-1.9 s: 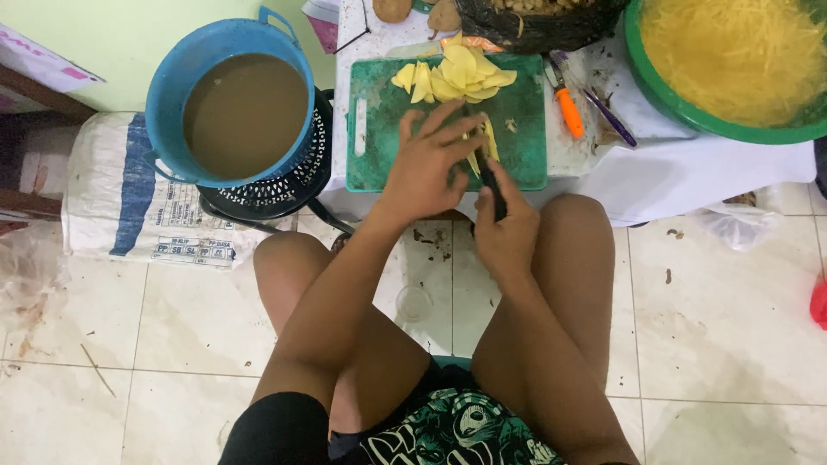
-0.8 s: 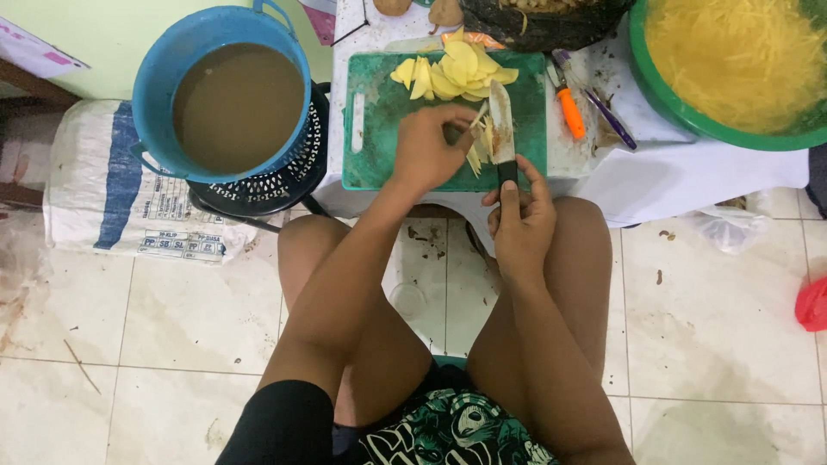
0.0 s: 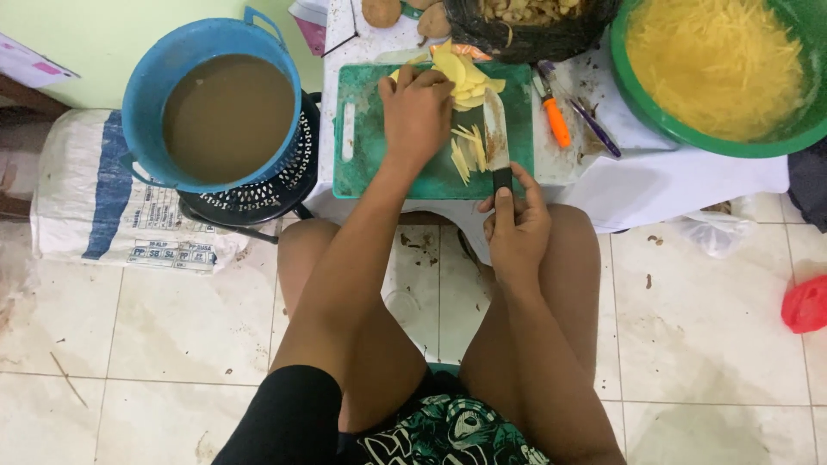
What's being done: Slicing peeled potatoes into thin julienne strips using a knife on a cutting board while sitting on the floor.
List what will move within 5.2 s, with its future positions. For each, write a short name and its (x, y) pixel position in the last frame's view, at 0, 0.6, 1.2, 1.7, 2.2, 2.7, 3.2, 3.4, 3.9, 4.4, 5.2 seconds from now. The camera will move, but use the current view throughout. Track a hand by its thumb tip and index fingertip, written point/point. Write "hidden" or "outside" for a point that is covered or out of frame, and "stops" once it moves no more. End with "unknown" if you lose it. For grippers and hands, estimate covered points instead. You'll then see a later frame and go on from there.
black-handled kitchen knife: (499, 152) (471, 161) (424, 178) (422, 177) (424, 178) (417, 168) (435, 172) (435, 172) (422, 181) (412, 164) (419, 180)
narrow potato slice: (398, 106) (411, 136) (404, 156) (407, 156) (407, 157) (406, 157) (406, 156) (404, 155) (405, 159) (404, 158) hidden
left hand: (447, 99)/(449, 86) (399, 121)/(409, 112) (394, 155)/(399, 154) (398, 154)/(400, 152) (397, 152)/(400, 151) (399, 153)/(401, 149) (397, 152)/(399, 150) (398, 157)/(400, 155) (397, 161)/(400, 157) (397, 160)/(400, 158) (399, 166)/(399, 163)
right hand: (502, 193)/(510, 166) (483, 196)/(483, 169) (442, 206)/(432, 176) (437, 209)/(426, 176) (443, 210)/(427, 177) (435, 201)/(420, 168) (451, 203)/(436, 171) (449, 204)/(436, 173) (442, 215)/(426, 182) (430, 197)/(416, 166) (437, 213)/(422, 180)

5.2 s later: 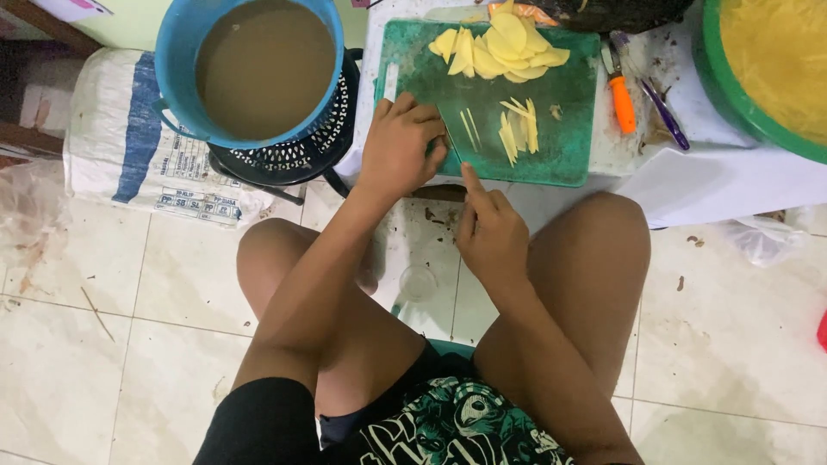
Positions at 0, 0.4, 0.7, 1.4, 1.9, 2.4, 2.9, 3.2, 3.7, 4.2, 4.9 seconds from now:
black-handled kitchen knife: (461, 161) (453, 142) (475, 166) (464, 164) (453, 145) (464, 163) (459, 154) (454, 143) (464, 163) (453, 152) (456, 159)
left hand: (440, 143)/(440, 139) (439, 137)/(442, 133) (440, 138)/(441, 135) (442, 140)/(442, 137) (440, 140)/(442, 135) (440, 141)/(440, 139) (441, 137)/(442, 134) (440, 140)/(440, 137) (439, 143)/(438, 141) (439, 142)/(438, 139) (414, 132)/(415, 131)
right hand: (476, 199)/(465, 162) (468, 180)/(460, 141) (487, 202)/(479, 165) (477, 200)/(466, 163) (467, 182)/(458, 145) (475, 199)/(467, 164) (472, 192)/(463, 155) (466, 181)/(457, 142) (475, 199)/(468, 164) (466, 188)/(457, 152) (470, 199)/(462, 163)

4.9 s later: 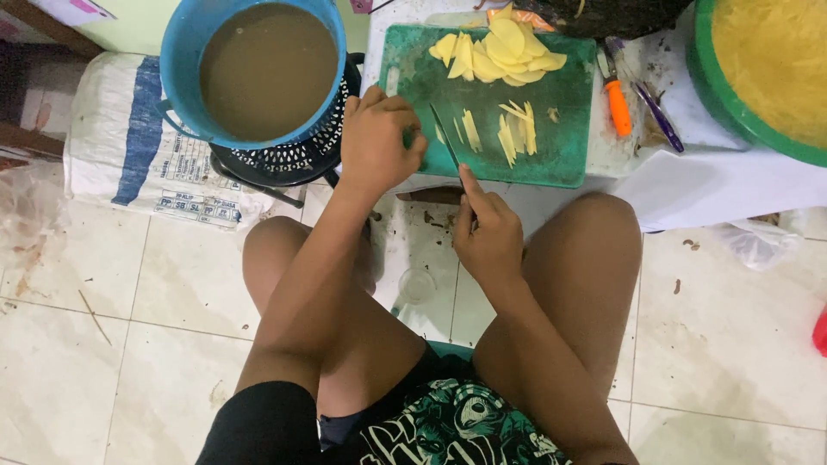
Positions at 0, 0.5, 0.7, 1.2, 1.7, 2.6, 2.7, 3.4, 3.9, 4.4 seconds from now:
black-handled kitchen knife: (456, 160) (452, 162) (450, 156) (448, 152) (448, 163) (496, 162) (497, 163) (516, 144) (515, 145) (510, 148)
left hand: (415, 134)/(415, 133) (416, 134)/(417, 136) (416, 137)/(416, 137) (427, 146)/(431, 139) (400, 115)/(413, 113) (480, 157)/(493, 145) (480, 155)/(499, 141) (458, 70)/(466, 36) (453, 68)/(467, 38) (452, 42)/(455, 29)
right hand: (470, 200)/(461, 164) (467, 200)/(460, 163) (461, 197)/(454, 161) (460, 187)/(453, 151) (461, 196)/(452, 163) (509, 200)/(495, 169) (507, 198)/(497, 167) (514, 193)/(526, 158) stops

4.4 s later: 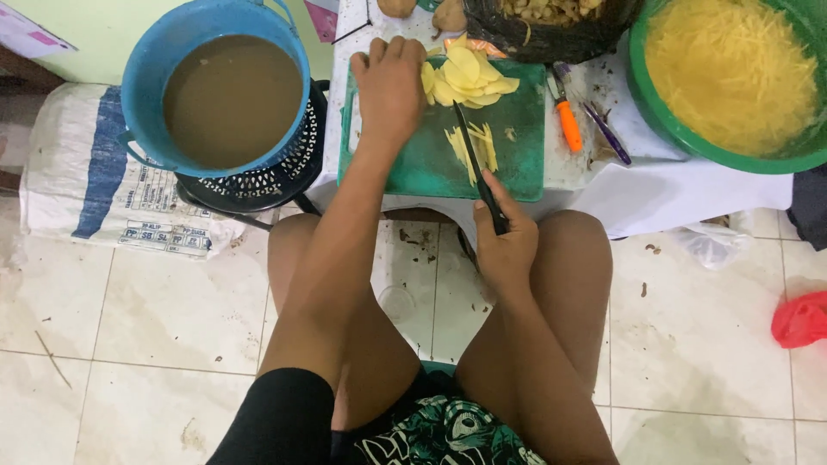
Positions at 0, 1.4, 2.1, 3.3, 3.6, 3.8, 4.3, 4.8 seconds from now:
black-handled kitchen knife: (476, 165) (443, 186) (440, 186) (434, 173) (443, 190) (451, 187) (437, 191) (432, 172)
left hand: (416, 70)/(417, 58) (415, 176)/(423, 168) (416, 173)/(421, 163) (411, 167)/(420, 165) stops
right hand: (479, 210)/(486, 176) (455, 219)/(450, 184) (452, 220)/(443, 183) (445, 210)/(438, 175) (455, 225)/(448, 191) (461, 222)/(454, 187) (450, 227)/(441, 190) (443, 208)/(437, 172)

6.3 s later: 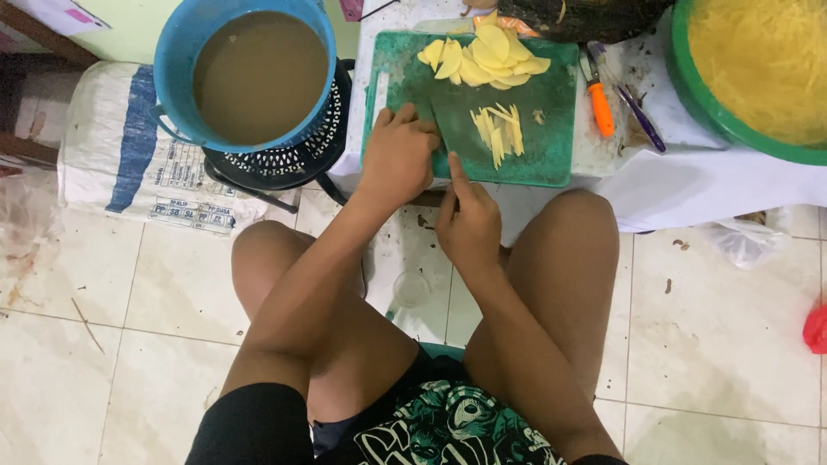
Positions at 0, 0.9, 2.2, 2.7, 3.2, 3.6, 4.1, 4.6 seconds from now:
black-handled kitchen knife: (448, 152) (448, 169) (445, 166) (450, 164) (484, 152) (492, 151) (496, 156) (447, 179)
left hand: (422, 146)/(433, 150) (418, 144)/(428, 153) (399, 135)/(411, 144) (399, 139)/(412, 144) (435, 157)/(461, 129) (478, 174)/(491, 135) (491, 170)/(510, 110) (394, 100)/(392, 48)
right hand: (454, 188)/(454, 152) (455, 205)/(451, 170) (455, 205)/(450, 169) (463, 197)/(457, 162) (504, 193)/(487, 161) (510, 190)/(490, 160) (498, 194)/(499, 157) (458, 219)/(462, 186)

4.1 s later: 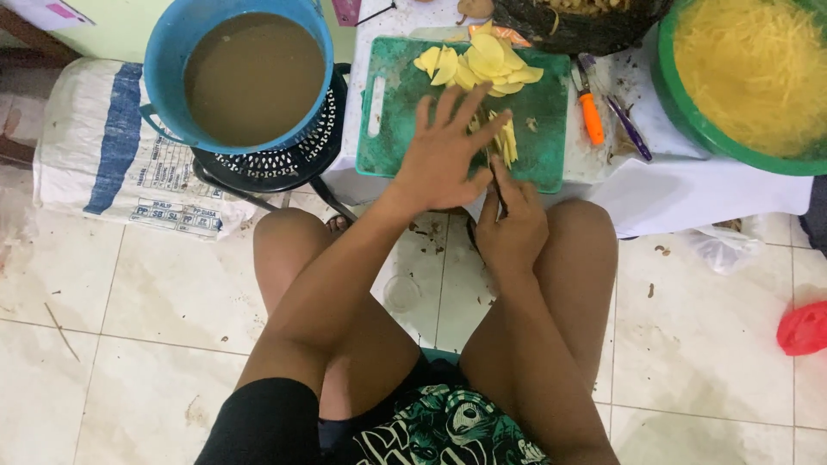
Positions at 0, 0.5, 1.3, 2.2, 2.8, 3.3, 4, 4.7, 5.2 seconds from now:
black-handled kitchen knife: (492, 158) (444, 180) (502, 153) (503, 154) (477, 162) (459, 167) (451, 168) (445, 159) (464, 165)
oval potato slice: (445, 67) (445, 67) (445, 66) (446, 74) (440, 110) (435, 142) stops
left hand: (486, 171)/(505, 114) (392, 101)/(392, 50) (445, 91)/(446, 66) (434, 89)/(436, 75) (417, 125)/(423, 121) (422, 154)/(427, 143) (429, 151)/(429, 139) (430, 150)/(428, 138) (428, 146)/(427, 146)
right hand: (493, 196)/(495, 159) (455, 220)/(458, 187) (500, 200)/(513, 163) (502, 200)/(514, 165) (487, 196)/(490, 164) (470, 199)/(467, 165) (460, 204)/(455, 170) (454, 196)/(450, 157) (473, 203)/(469, 166)

